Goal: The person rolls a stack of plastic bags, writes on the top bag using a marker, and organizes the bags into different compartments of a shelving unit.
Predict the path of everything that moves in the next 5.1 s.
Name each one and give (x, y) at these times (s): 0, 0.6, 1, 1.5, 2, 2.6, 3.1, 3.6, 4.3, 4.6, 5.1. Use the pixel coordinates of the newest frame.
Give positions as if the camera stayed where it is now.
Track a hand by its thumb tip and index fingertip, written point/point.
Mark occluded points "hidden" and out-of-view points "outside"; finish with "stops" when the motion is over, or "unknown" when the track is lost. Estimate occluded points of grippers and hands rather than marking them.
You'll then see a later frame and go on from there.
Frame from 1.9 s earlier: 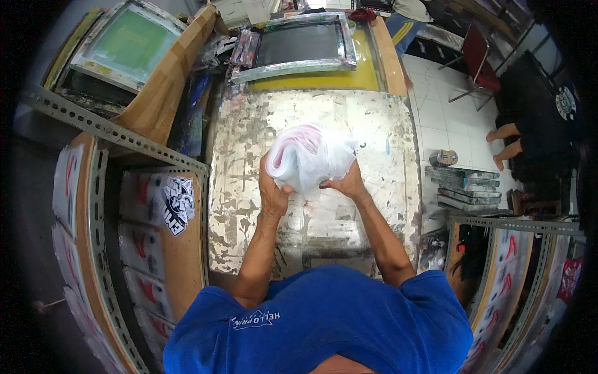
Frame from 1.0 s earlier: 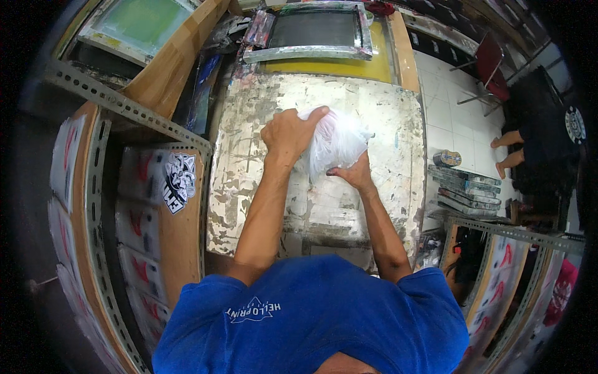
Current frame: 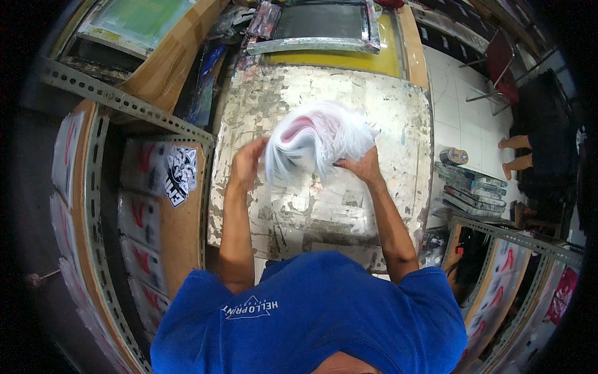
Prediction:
stack of white plastic bags with red print: (320, 137) (323, 136) (331, 137) (326, 138) (323, 133) (324, 135) (323, 135) (322, 134) (338, 127) (338, 127) (342, 125)
left hand: (266, 142)/(275, 137) (317, 164)/(291, 133) (334, 173)/(293, 147) (332, 174)/(287, 153) (325, 159)/(277, 146) (325, 154)/(277, 144) (326, 151)/(277, 141) (326, 149)/(276, 140) (332, 195)/(318, 159) (320, 180)/(307, 143) (312, 181)/(308, 148)
right hand: (334, 165)/(351, 126) (334, 164)/(350, 129) (336, 155)/(352, 128) (337, 155)/(353, 128) (341, 169)/(363, 127) (328, 169)/(362, 130) (330, 181)/(355, 141) (328, 171)/(352, 137) (335, 150)/(375, 130) stops

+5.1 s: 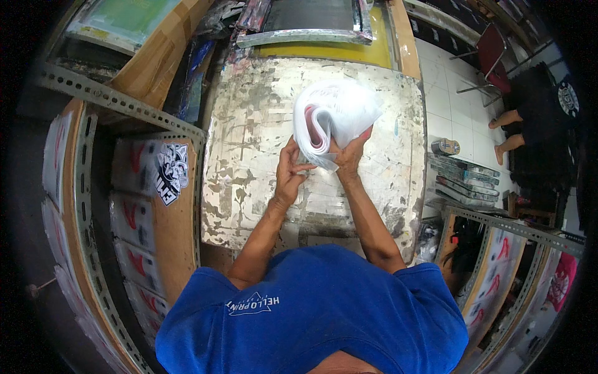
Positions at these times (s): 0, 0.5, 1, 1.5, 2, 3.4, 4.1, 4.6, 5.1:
stack of white plastic bags with red print: (335, 116) (333, 115) (326, 110) (319, 117) (318, 119) (308, 115) (308, 121) (303, 128) (296, 115)
left hand: (305, 174)/(300, 141) (325, 154)/(298, 124) (306, 131)/(285, 122) (309, 134)/(285, 125) (328, 153)/(290, 128) (333, 139)/(281, 122) (335, 141)/(288, 122) (341, 141)/(288, 121) (341, 139)/(296, 116)
right hand: (328, 138)/(368, 117) (326, 138)/(367, 118) (324, 143)/(366, 121) (322, 158)/(349, 131) (322, 152)/(346, 134) (319, 156)/(328, 145) (292, 86)/(303, 41) (273, 105)/(283, 64) (272, 113)/(283, 72)

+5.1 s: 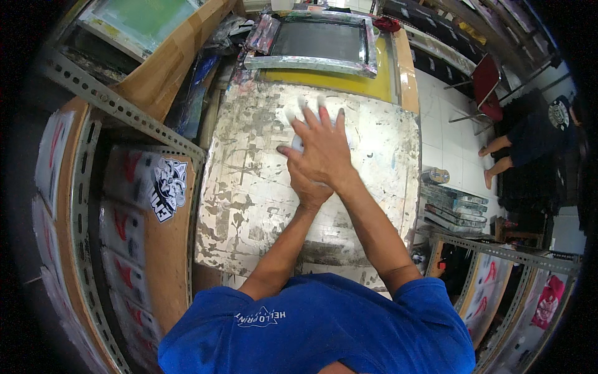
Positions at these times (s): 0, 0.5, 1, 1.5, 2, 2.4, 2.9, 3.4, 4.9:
stack of white plastic bags with red print: (301, 145) (303, 136) (297, 136) (285, 172) (327, 237) (331, 235) (325, 254) (308, 239) (330, 252)
left hand: (341, 170)/(298, 144) (332, 163)/(300, 145) (315, 157)/(285, 141) (274, 176)/(277, 160) (316, 237)/(324, 216) (328, 250)/(326, 222) (313, 270)/(311, 247) (304, 261)/(298, 233) (322, 242)/(330, 225)
right hand: (280, 143)/(294, 102) (277, 147)/(292, 110) (294, 152)/(314, 107) (400, 256)/(417, 245) (328, 290)/(355, 233) (322, 265)/(370, 227) (321, 269)/(348, 241) (317, 265)/(342, 241) (360, 229)/(364, 220)

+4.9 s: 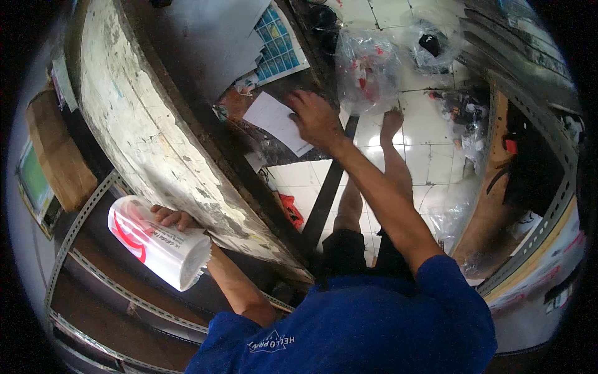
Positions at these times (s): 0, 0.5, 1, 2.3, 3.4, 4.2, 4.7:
stack of white plastic bags with red print: (159, 243) (161, 244) (166, 230) (175, 175) (157, 193) (151, 195) (153, 189)
orange packet of rubber bands: hidden hidden hidden (124, 103) (112, 213) (111, 217) (109, 209)
left hand: (152, 233)/(154, 207) (155, 232)/(156, 207) (160, 224)/(159, 198) (168, 191)/(173, 165) (181, 211)/(167, 205) (175, 211)/(161, 206) (179, 207)/(165, 202)
right hand: (292, 113)/(289, 97) (265, 104)/(263, 96) (276, 100)/(274, 102) outside (205, 140)/(190, 129) (192, 129)/(185, 130) (193, 124)/(191, 121)

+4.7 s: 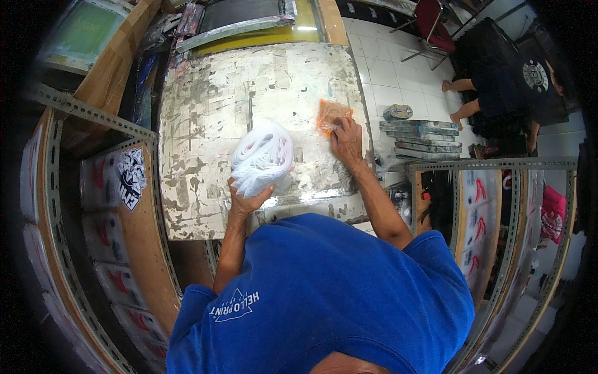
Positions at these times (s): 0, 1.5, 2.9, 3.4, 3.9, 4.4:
stack of white plastic bags with red print: (263, 157) (286, 153) (281, 156) (283, 153) (279, 151) (269, 153)
orange packet of rubber bands: (334, 117) (314, 120) stops
left hand: (270, 186)/(264, 174) (280, 182)/(250, 148) (276, 177)/(249, 150) (278, 180)/(253, 151) (278, 178)/(248, 142) (245, 145)/(253, 132)
right hand: (332, 135)/(335, 133) (246, 122)/(248, 127) (323, 205)/(313, 185) (311, 141)/(305, 138) (321, 123)/(311, 102) (257, 117)/(271, 98)

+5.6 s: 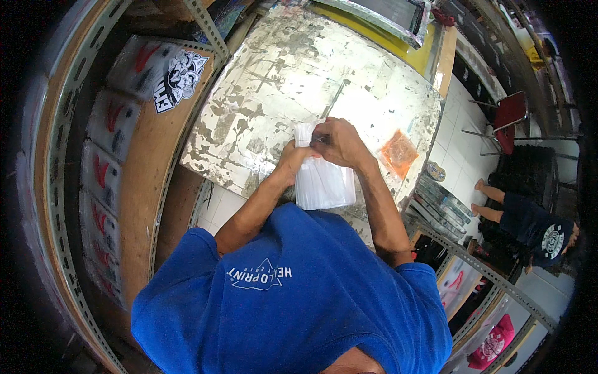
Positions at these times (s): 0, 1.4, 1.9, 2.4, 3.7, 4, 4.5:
stack of white plastic bags with red print: (323, 173) (301, 138) (302, 131) (301, 131) (315, 114) (304, 108) (307, 114)
thin rubber band: (315, 155) hidden (303, 150) (299, 154) hidden hidden hidden
left hand: (317, 153)/(317, 144) (291, 128)/(316, 146) (296, 144)/(298, 147) (292, 149)/(292, 154) (326, 137)/(296, 98) (316, 130)/(306, 103) (315, 135)/(303, 107)
right hand: (318, 144)/(320, 139) (319, 142)/(296, 119) (317, 139)/(299, 114) (318, 135)/(299, 112) (323, 134)/(324, 86) (313, 130)/(330, 85) (381, 176)/(387, 172)

